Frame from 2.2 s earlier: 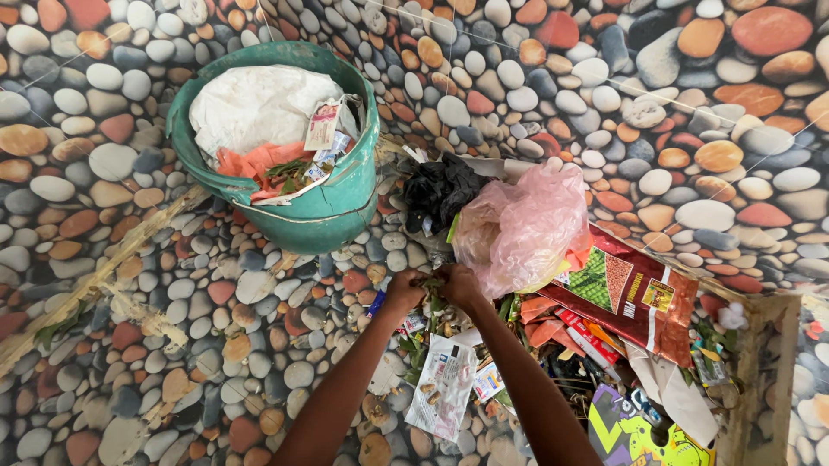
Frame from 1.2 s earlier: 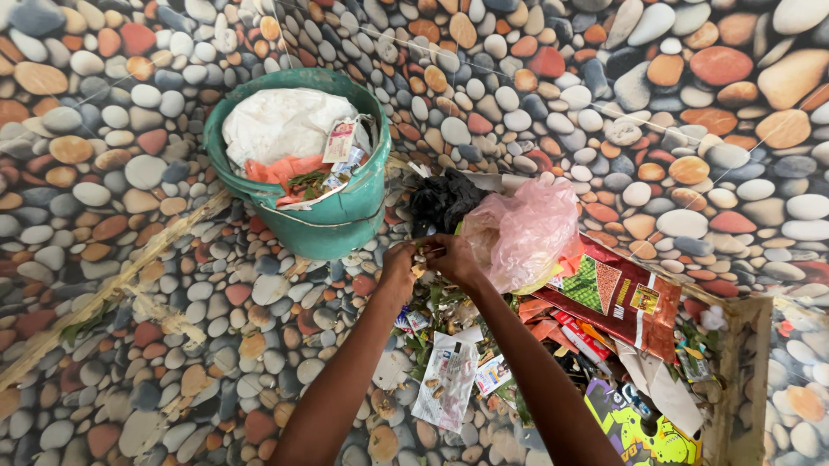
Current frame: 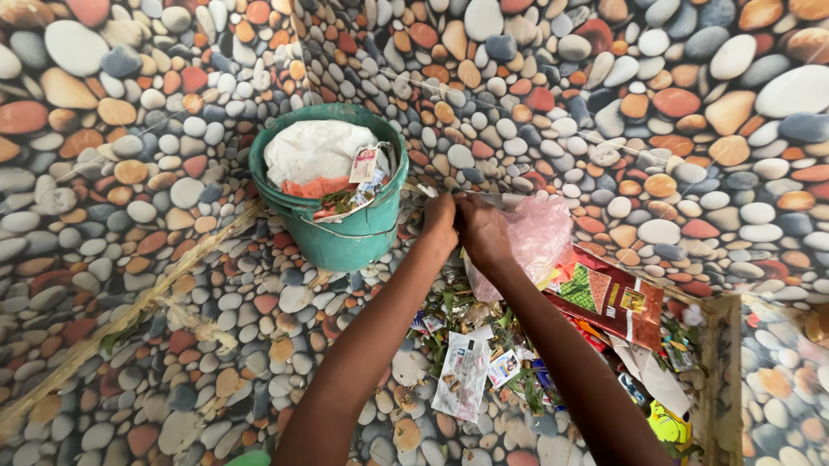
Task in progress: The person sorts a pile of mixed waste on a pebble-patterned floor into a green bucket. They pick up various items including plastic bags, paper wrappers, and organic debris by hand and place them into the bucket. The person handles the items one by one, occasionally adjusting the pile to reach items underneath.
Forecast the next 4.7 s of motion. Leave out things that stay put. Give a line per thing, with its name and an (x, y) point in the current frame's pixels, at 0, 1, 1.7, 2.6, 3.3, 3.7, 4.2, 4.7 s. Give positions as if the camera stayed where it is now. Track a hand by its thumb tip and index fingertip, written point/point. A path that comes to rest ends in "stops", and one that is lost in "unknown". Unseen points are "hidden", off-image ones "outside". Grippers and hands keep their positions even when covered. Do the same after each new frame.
handful of small leaf scraps: (459, 220) (347, 178) (353, 204) (357, 212) stops
bunch of long green leaves: hidden hidden hidden (450, 300) (475, 317) (476, 317) (466, 311) (467, 314)
left hand: (453, 198)/(462, 195) (334, 144)/(334, 147) (355, 165)/(360, 164) (427, 291)/(436, 281) (454, 318)/(488, 294) (462, 318)/(474, 312) (453, 317)/(477, 294) (460, 326)/(480, 307)
right hand: (457, 219)/(455, 205) (355, 177)/(353, 155) (361, 199)/(360, 186) (466, 305)/(469, 295) (476, 326)/(487, 311) (466, 321)/(485, 307) (462, 321)/(482, 308) (457, 319)/(472, 303)

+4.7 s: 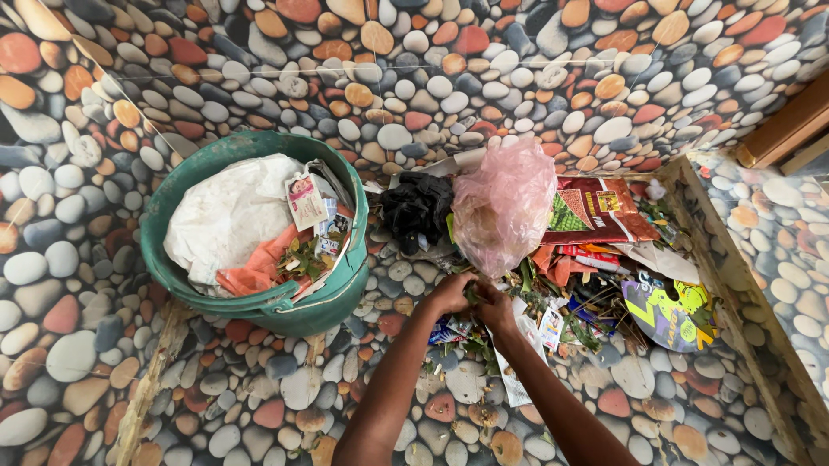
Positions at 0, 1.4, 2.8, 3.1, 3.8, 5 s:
bunch of long green leaves: (471, 294) (432, 241) (325, 225) (302, 242) stops
crumpled clear plastic with white wad: hidden hidden hidden hidden (476, 300) (456, 280)
left hand: (474, 309)/(478, 279) (423, 251)/(432, 237) (324, 213)/(317, 197) (365, 210)/(364, 201) (461, 275)/(462, 264) (453, 282)/(443, 274)
right hand: (473, 307)/(474, 282) (430, 258)/(423, 254) (355, 247)/(357, 228) (391, 245)/(395, 226) (492, 281)/(495, 271) (441, 296)/(469, 275)

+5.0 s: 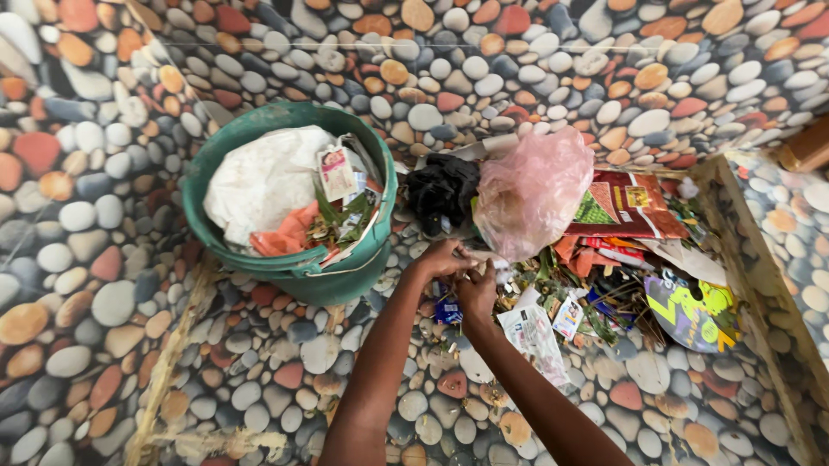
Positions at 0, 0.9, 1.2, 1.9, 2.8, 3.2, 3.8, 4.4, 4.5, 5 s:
crumpled clear plastic with white wad: (477, 263) (457, 249) (457, 240) (355, 203) (141, 215) hidden hidden hidden hidden (212, 235)
left hand: (474, 265)/(465, 257) (443, 248)/(445, 241) (440, 239)/(447, 233) (365, 181)/(346, 162) (144, 208)/(130, 201) (177, 198)/(162, 178) (234, 215)/(214, 209) (213, 205)/(213, 204) (204, 197)/(208, 198) (260, 165)/(254, 172)
right hand: (462, 277)/(490, 259) (468, 257)/(481, 246) (466, 253)/(472, 245) (375, 226)/(379, 194) (219, 266)/(199, 229) (223, 283)/(218, 238) (232, 274)/(238, 256) (231, 277)/(244, 263) (232, 275)/(245, 265) (291, 277)/(286, 243)

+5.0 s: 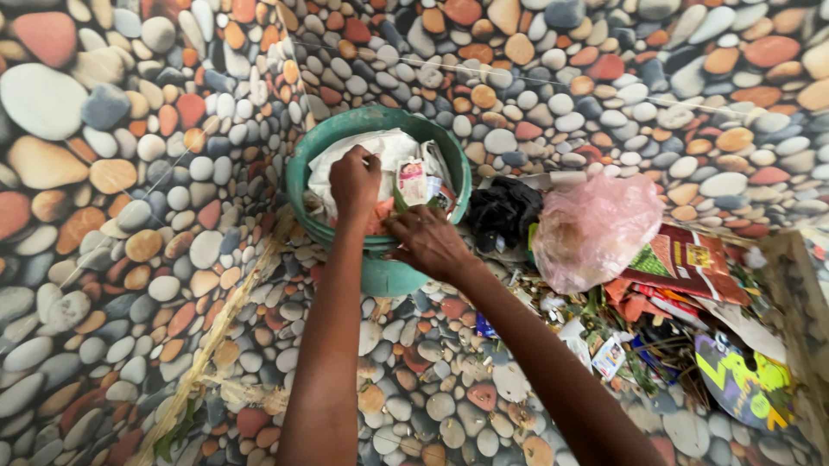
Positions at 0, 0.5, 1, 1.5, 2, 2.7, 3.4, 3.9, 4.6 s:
pale crumpled paper scrap: hidden hidden (519, 298) (515, 292) (523, 289) (532, 239) (450, 175) (368, 175) (352, 210)
left hand: (377, 155)/(370, 160) (518, 209)/(508, 210) (496, 303)/(500, 300) (496, 296)/(513, 292) (515, 280)/(525, 279) (525, 239)/(525, 221) (439, 174)/(439, 161) (372, 175)/(367, 161) (504, 211)/(507, 204)
right hand: (386, 255)/(387, 225) (496, 268)/(495, 252) (525, 311)/(523, 291) (515, 307)/(527, 279) (514, 304)/(531, 277) (529, 249)/(527, 251) (451, 194)/(454, 192) (437, 205)/(437, 190) (515, 249)/(514, 244)

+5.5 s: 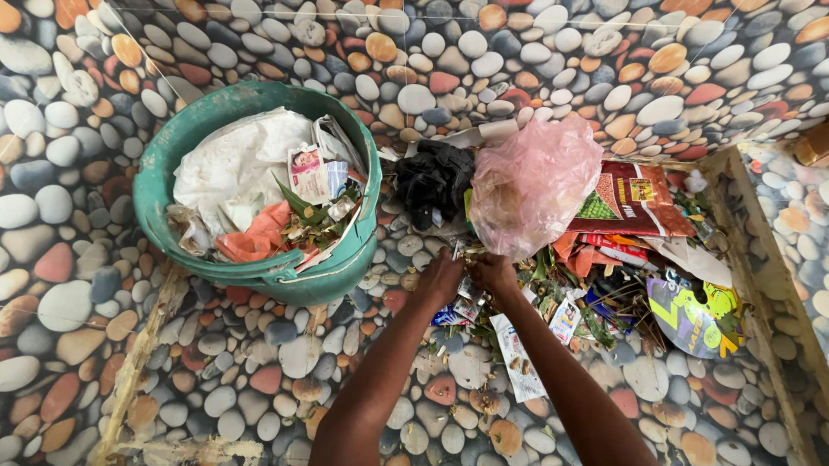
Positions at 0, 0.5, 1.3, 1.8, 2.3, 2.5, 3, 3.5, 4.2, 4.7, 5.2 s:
pink plastic bag: (534, 185) (534, 185) (534, 185) (534, 185) (534, 185) (534, 185) (534, 185) (534, 185) (534, 185) (554, 182) (541, 191)
bunch of scraps with white stick: (460, 256) (454, 251) (395, 172) (238, 163) (284, 170) hidden hidden hidden hidden hidden hidden
handful of dry brown debris: hidden hidden hidden hidden hidden hidden hidden (475, 272) (460, 261) (459, 194) (391, 120)
left hand: (448, 281)/(460, 266) (454, 268)/(453, 246) (404, 190)/(394, 159) (272, 178)/(245, 157) (295, 172)/(263, 154) (354, 174)/(331, 151) (456, 223)/(448, 205) (452, 270)/(454, 257) (456, 269)/(448, 256) (462, 197)/(456, 191) (392, 122)/(388, 111)
right hand: (474, 263)/(470, 262) (463, 266)/(460, 261) (412, 193)/(406, 185) (308, 211)/(308, 194) (357, 218)/(351, 203) (393, 215)/(388, 204) (486, 241)/(479, 231) (488, 269)/(485, 263) (464, 264)/(464, 248) (458, 198)/(457, 184) (392, 136)/(389, 106)

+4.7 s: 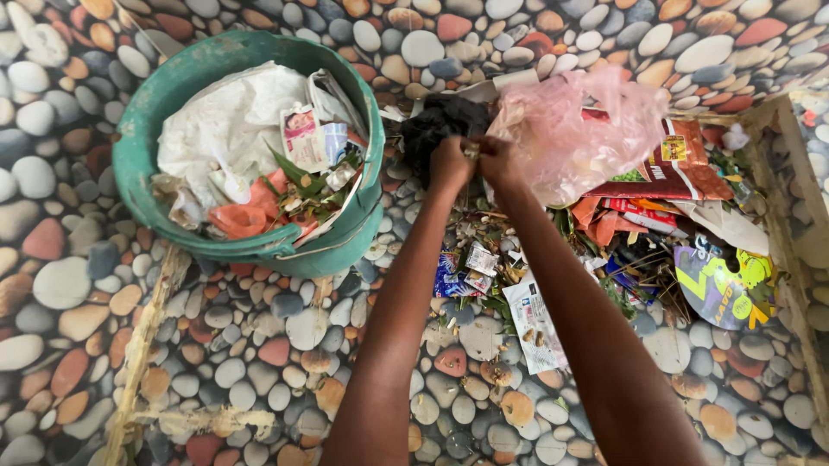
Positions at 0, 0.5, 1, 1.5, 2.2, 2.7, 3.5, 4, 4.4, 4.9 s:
white printed wrapper: (535, 326) (535, 326) (535, 326) (535, 326) (535, 326) (523, 307) (482, 202) (278, 149) (300, 191) (300, 191)
pink plastic bag: (576, 136) (562, 146) (562, 146) (562, 146) (562, 146) (562, 146) (574, 133) (589, 166) stops
handful of dry brown debris: (471, 150) (393, 65) (240, 72) (269, 129) (299, 192) (299, 192) (299, 192) hidden hidden hidden
left hand: (474, 154)/(468, 147) (392, 67)/(388, 54) (235, 79)/(219, 52) (343, 143)/(335, 119) (489, 297)/(477, 296) (499, 263)/(487, 241) (436, 198)/(423, 178) (262, 176)/(223, 165) (311, 182)/(268, 162) (526, 255)/(535, 240)
right hand: (469, 154)/(468, 140) (392, 83)/(388, 48) (230, 84)/(211, 31) (401, 108)/(387, 79) (492, 258)/(483, 242) (520, 270)/(504, 239) (513, 180)/(512, 171) (378, 135)/(387, 81) (470, 153)/(472, 123) (538, 230)/(529, 213)

